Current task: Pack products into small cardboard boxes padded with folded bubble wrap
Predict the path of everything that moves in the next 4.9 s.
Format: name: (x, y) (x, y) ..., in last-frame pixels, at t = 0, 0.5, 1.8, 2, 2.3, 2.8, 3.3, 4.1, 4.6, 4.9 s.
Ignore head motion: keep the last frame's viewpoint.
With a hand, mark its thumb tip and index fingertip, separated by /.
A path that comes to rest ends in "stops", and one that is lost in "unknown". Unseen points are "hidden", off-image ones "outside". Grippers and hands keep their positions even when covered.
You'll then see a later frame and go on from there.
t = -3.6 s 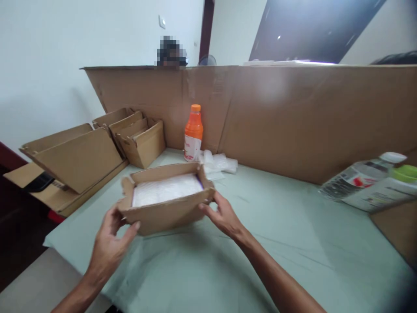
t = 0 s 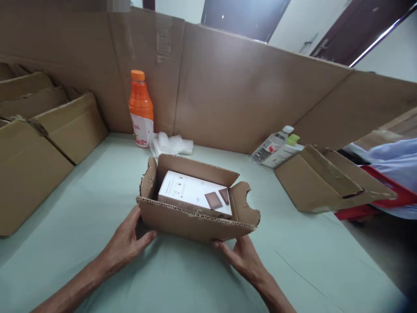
cardboard box with white product carton: (194, 202) (218, 181) (221, 171) (218, 172) stops
bubble wrap strip: hidden hidden (128, 213) (144, 226) (137, 221) (151, 231) (156, 233) (173, 232) (185, 232) (190, 235)
left hand: (153, 227)/(153, 205) (174, 216)/(177, 188) (109, 201)/(108, 199) (126, 217)/(126, 210) (124, 220)/(119, 207) (148, 250)/(147, 245) (136, 220)/(139, 218) (123, 225)/(119, 226) (163, 237)/(172, 230) (157, 235)/(164, 229)
right hand: (217, 238)/(218, 225) (231, 208)/(233, 206) (225, 198)/(228, 194) (226, 198)/(228, 192) (234, 210)/(232, 204) (174, 242)/(165, 237) (177, 245)/(173, 244) (231, 235)/(225, 238) (187, 248)/(178, 239) (230, 231)/(223, 225)

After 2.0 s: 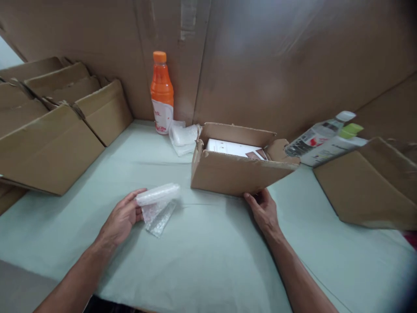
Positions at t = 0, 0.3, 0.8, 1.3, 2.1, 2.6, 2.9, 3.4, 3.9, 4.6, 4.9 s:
cardboard box with white product carton: (238, 163) (237, 164) (237, 164) (237, 164) (237, 164) (237, 164) (237, 164) (231, 157) (223, 154) stops
bubble wrap strip: (158, 206) (153, 201) (164, 212) (170, 215) (185, 217) (196, 219) (202, 222) (202, 221) (202, 221) (180, 248) (182, 258)
left hand: (143, 195)/(144, 190) (141, 197)/(138, 186) (160, 227)/(160, 223) (152, 200)/(155, 199) (140, 202)/(138, 203) (175, 220)/(184, 215) (169, 216)/(177, 212) (194, 180)/(193, 164) (169, 196)/(173, 183) (144, 272)/(154, 256) (171, 267)/(168, 267)
right hand: (245, 193)/(248, 187) (254, 206)/(252, 201) (185, 226)/(177, 220) (187, 229)/(185, 228) (246, 231)/(239, 233) (197, 234)/(189, 224) (246, 227)/(238, 220) (240, 183)/(244, 180) (246, 205)/(246, 194) (211, 195)/(207, 187) outside/(181, 268)

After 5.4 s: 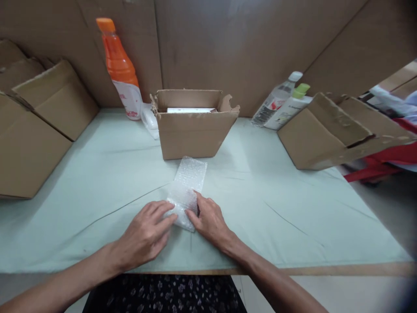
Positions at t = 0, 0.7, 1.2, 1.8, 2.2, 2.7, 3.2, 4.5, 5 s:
cardboard box with white product carton: (193, 124) (193, 124) (193, 124) (193, 124) (193, 124) (193, 124) (184, 140) (160, 154) (159, 154)
bubble wrap strip: (184, 196) (185, 199) (185, 206) (188, 196) (178, 207) (190, 199) (241, 173) hidden (133, 145)
left hand: (164, 226)/(176, 216) (170, 215)/(179, 210) (168, 220)/(181, 209) (166, 203)/(165, 189) (173, 206)/(173, 198) (165, 129)/(165, 112) (147, 164)/(154, 166) (131, 176)/(134, 175) (131, 177)/(119, 158)
right hand: (189, 208)/(189, 195) (192, 220)/(184, 211) (194, 220)/(186, 214) (195, 206)/(190, 198) (192, 213)/(192, 192) (200, 200)/(199, 200) (255, 172)/(252, 159) (122, 138)/(134, 143) (152, 116)/(149, 115)

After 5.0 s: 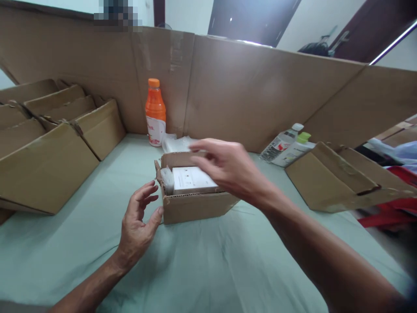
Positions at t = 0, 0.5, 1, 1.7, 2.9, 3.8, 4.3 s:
cardboard box with white product carton: (195, 191) (199, 188) (182, 184) (116, 135) stops
left hand: (161, 207)/(153, 188) (167, 206)/(158, 183) (151, 210)/(142, 188) (126, 166)/(112, 156) (191, 209)/(198, 195) (203, 216)/(209, 199) (197, 210)/(201, 197)
right hand: (194, 160)/(189, 157) (222, 200)/(223, 190) (204, 192)/(205, 182) (129, 162)/(135, 145) (183, 197)/(182, 198) (233, 196)/(203, 195) (235, 195)/(203, 195)

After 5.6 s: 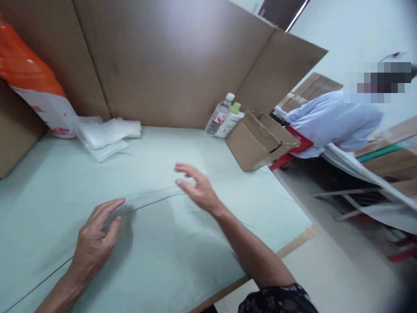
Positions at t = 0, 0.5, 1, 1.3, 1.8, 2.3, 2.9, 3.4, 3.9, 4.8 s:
cardboard box with snack packets: (259, 141) (238, 153) (204, 173) (164, 177) (167, 165) (168, 159) (165, 160) (158, 159) (140, 143) (140, 143)
bubble wrap strip: (106, 133) (106, 133) (106, 133) (106, 133) (106, 133) (106, 133) (103, 165) (99, 206) (89, 215) (120, 245)
left hand: (120, 215)/(125, 201) (120, 213)/(127, 196) (111, 207)/(113, 192) (101, 211)/(102, 195) (115, 213)/(117, 191) (91, 155)/(90, 144) unknown

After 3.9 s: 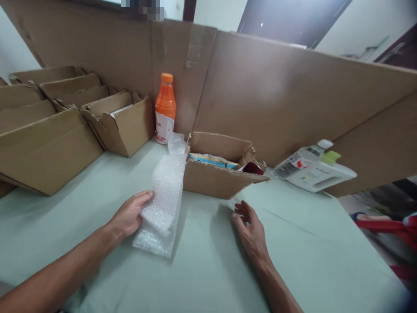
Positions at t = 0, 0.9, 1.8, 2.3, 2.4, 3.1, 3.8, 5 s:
bubble wrap strip: (163, 205) (180, 244) (162, 283) (162, 291) (170, 265) (175, 252) (180, 240) (183, 232)
left hand: (158, 194)/(155, 195) (168, 246)/(167, 213) outside/(143, 280) outside/(145, 295) outside/(149, 282) (145, 297)/(153, 258) (162, 253)/(174, 230) (167, 242)/(162, 218)
right hand: (231, 211)/(235, 201) (216, 232)/(209, 230) (191, 246)/(191, 231) (174, 311)/(157, 301) (173, 302)/(156, 299) (171, 304)/(165, 294) (181, 297)/(178, 283) (194, 245)/(189, 235)

